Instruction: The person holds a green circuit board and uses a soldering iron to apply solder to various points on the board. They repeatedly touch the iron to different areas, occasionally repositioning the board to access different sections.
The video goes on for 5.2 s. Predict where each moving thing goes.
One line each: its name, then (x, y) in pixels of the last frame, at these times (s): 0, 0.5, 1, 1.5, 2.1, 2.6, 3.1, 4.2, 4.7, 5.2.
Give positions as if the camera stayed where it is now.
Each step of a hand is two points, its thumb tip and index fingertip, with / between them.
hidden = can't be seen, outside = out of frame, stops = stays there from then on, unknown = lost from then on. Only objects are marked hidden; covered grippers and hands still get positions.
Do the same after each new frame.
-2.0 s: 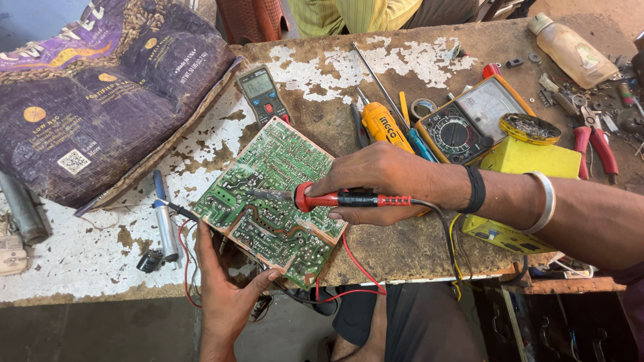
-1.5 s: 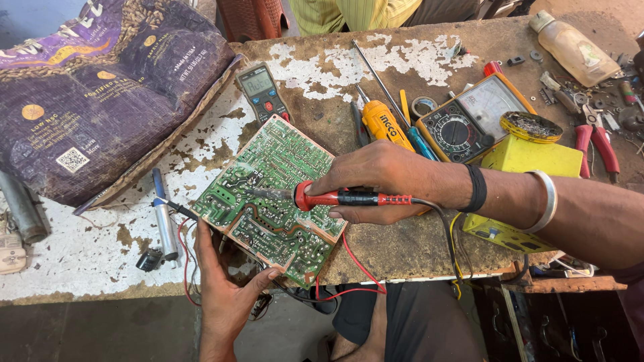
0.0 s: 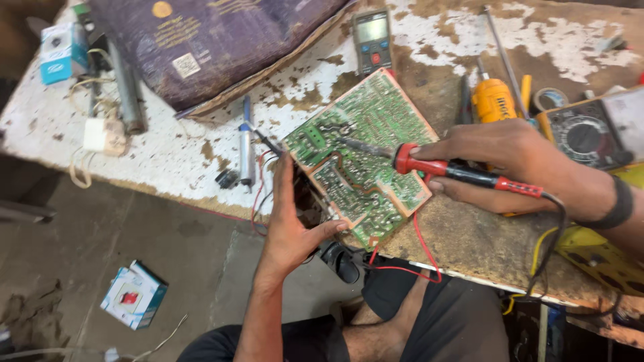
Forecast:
green circuit board: (364, 157) (359, 155) (358, 154) (348, 150) (325, 157) (339, 153) (355, 149) (363, 154) stops
red and black soldering iron: (435, 167) (432, 166) (431, 166) (437, 159) (423, 175) (435, 164) (434, 159) (436, 163) stops
left hand: (348, 227)/(287, 153) (342, 222)/(284, 151) (342, 221)/(283, 150) (332, 219)/(285, 149) (326, 207)/(283, 140) (321, 223)/(271, 153) (338, 218)/(284, 150) (351, 229)/(291, 152) stops
right hand: (439, 187)/(419, 155) (437, 189)/(422, 161) (435, 188)/(423, 160) (440, 186)/(417, 152) (426, 204)/(407, 174) (441, 190)/(422, 161) (439, 183)/(419, 147) (441, 180)/(425, 148) (442, 183)/(426, 152) (441, 185)/(423, 155)

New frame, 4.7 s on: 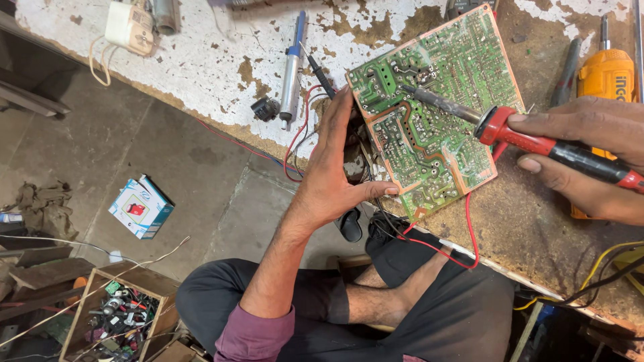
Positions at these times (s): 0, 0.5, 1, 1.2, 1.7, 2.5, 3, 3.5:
green circuit board: (435, 111) (432, 111) (434, 110) (433, 110) (432, 109) (432, 106) (434, 105) (417, 107)
red and black soldering iron: (523, 140) (522, 143) (523, 149) (523, 146) (526, 145) (524, 149) (527, 145) (529, 126)
right hand: (525, 164)/(518, 122) (523, 166)/(514, 125) (524, 168)/(515, 127) (524, 167)/(515, 126) (527, 167)/(520, 126) (519, 167)/(514, 129) (515, 168)/(503, 128) (538, 151)/(526, 114)

